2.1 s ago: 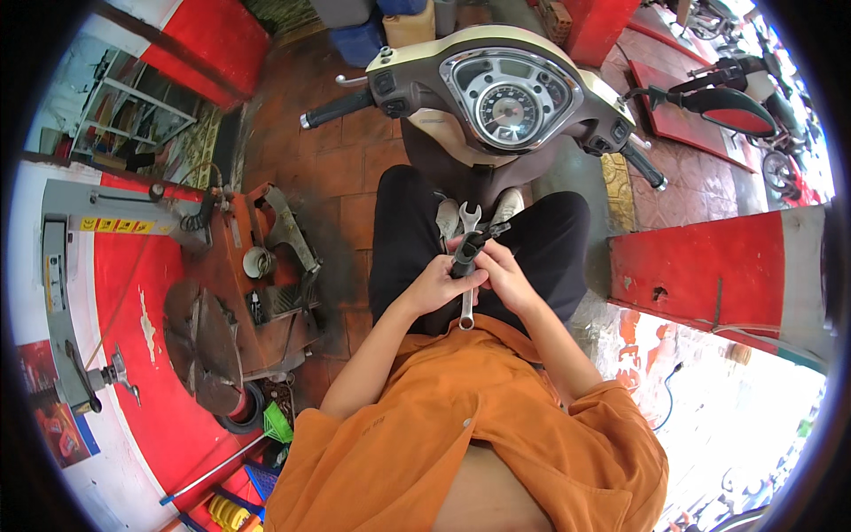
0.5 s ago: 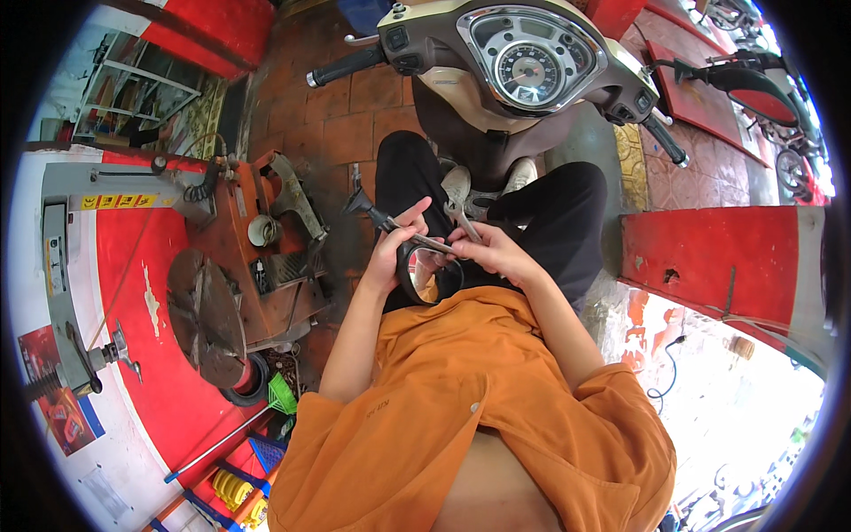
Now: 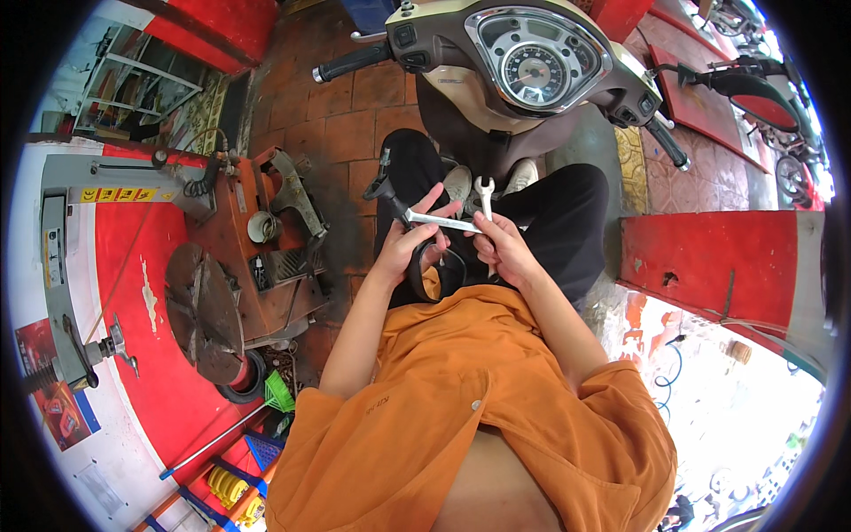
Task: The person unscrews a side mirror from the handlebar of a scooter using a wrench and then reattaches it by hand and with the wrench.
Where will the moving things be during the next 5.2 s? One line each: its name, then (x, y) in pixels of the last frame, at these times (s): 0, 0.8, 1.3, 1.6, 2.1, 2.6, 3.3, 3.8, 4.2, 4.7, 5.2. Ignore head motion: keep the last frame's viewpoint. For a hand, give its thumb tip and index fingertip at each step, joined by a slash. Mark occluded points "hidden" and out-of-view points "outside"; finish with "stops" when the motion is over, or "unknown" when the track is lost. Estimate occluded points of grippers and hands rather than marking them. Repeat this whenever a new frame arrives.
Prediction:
black side mirror: (431, 271) (439, 261) (376, 231) (247, 155) (292, 92) (293, 85) (285, 93) (289, 95) (290, 94) (290, 90) (253, 97)
larger silver wrench: (488, 219) (467, 232) (474, 248) (480, 220) (482, 34) (442, 12) outside (441, 3) (439, 2) outside (563, 54)
slim silver wrench: (443, 222) (441, 203) (339, 183) (312, 76) (354, 21) (367, 24) (363, 24) (363, 26) (363, 25) (362, 22) (321, 20)
left hand: (433, 227)/(441, 191) (446, 203)/(465, 203) (328, 160)/(357, 159) (309, 90)/(303, 89) (348, 38)/(341, 41) (352, 41)/(353, 45) (344, 42)/(345, 49) (345, 41)/(345, 48) (343, 43)/(345, 49) (346, 43)/(345, 49) (318, 36)/(310, 41)
right hand: (480, 213)/(471, 232) (465, 229)/(450, 240) (478, 247)/(460, 244) (483, 229)/(469, 212) (491, 45)/(477, 18) (456, 20)/(444, 12) outside (449, 2)/outside (447, 3)/outside outside (564, 54)/(552, 53)

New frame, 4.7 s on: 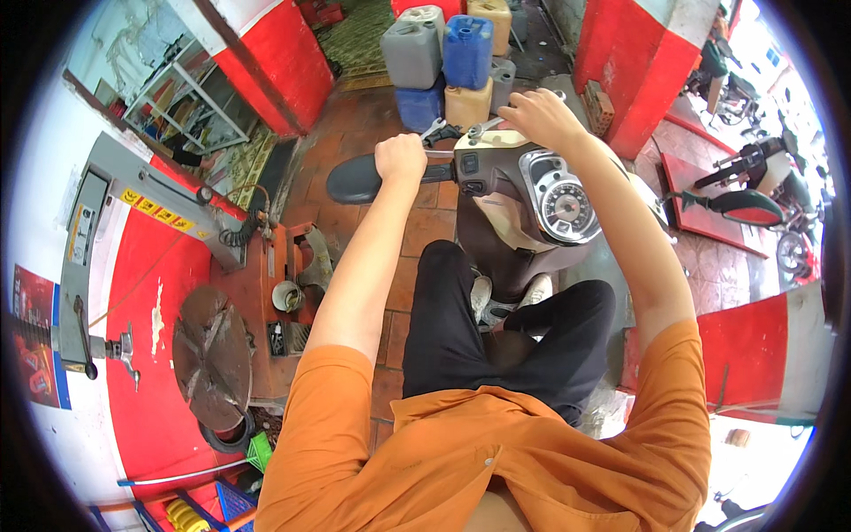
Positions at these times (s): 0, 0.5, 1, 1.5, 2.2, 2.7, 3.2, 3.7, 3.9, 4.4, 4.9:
black side mirror: (355, 180) (327, 179) (457, 410) (459, 412) (476, 380) (437, 382) (424, 392) (407, 392) (404, 374) (321, 88) (415, 39)
larger silver wrench: (503, 120) (596, 195) (582, 321) (540, 401) (619, 379) (558, 374) (547, 373) (526, 367) (521, 358) (532, 317) (549, 308)
slim silver wrench: (428, 132) (397, 124) (517, 357) (494, 355) (496, 374) (498, 387) (489, 393) (487, 401) (483, 400) (496, 392) (496, 392)
left hand: (412, 149)/(410, 154) (395, 139)/(385, 141) (525, 394)/(510, 385) (503, 367)/(490, 385) (512, 401)/(515, 390) (493, 409)/(496, 397) (485, 408)/(497, 387) (500, 406)/(507, 366) (493, 383)/(504, 361) (430, 123)/(437, 125) (465, 84)/(459, 83)
right hand: (513, 118)/(514, 117) (597, 196)/(587, 193) (563, 332)/(560, 319) (542, 434)/(532, 409) (612, 420)/(605, 393) (557, 403)/(548, 386) (547, 403)/(538, 386) (534, 396)/(520, 382) (527, 386)/(513, 370) (531, 326)/(516, 301) (546, 321)/(535, 292)

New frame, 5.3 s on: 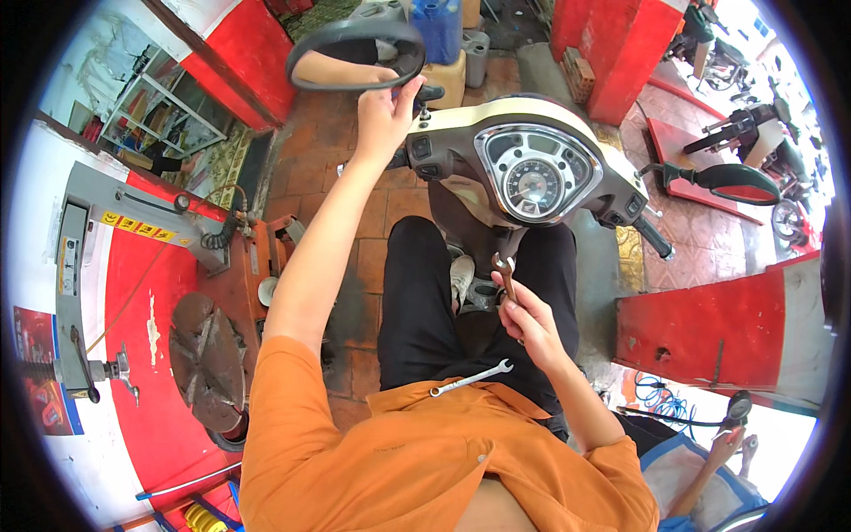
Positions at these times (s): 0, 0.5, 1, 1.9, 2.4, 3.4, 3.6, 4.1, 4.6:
black side mirror: (356, 56) (347, 94) (427, 79) (436, 74) (434, 74) (425, 75) (426, 73) (417, 72) (430, 72)
larger silver wrench: (511, 290) (516, 162) (469, 112) (443, 121) stops
left hand: (416, 79)/(417, 81) (408, 93)/(411, 92) (421, 92)/(419, 76) (426, 95)/(420, 79) (425, 97)/(419, 80) stops
right hand: (509, 303)/(495, 276) (528, 187)/(516, 160) (475, 114)/(469, 104) (450, 133)/(460, 133) (448, 129)/(457, 126) (460, 138)/(451, 125) (459, 139)/(451, 126) (455, 138)/(448, 122) (459, 148)/(462, 143)

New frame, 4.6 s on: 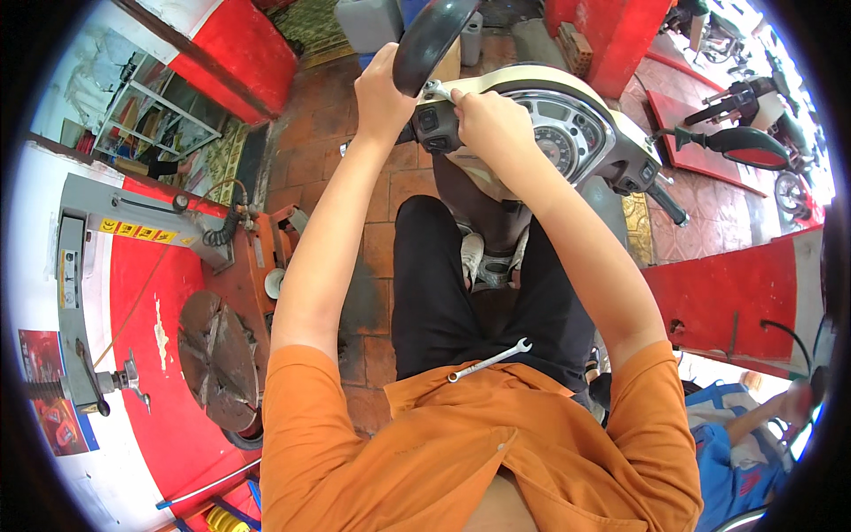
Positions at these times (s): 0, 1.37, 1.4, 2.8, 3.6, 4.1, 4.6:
black side mirror: (433, 41) (435, 44) (438, 47) outside outside (321, 3) outside
left hand: (423, 70)/(412, 53) (394, 85)/outside (391, 84)/outside outside outside outside/(306, 3) (378, 2)/(379, 8)

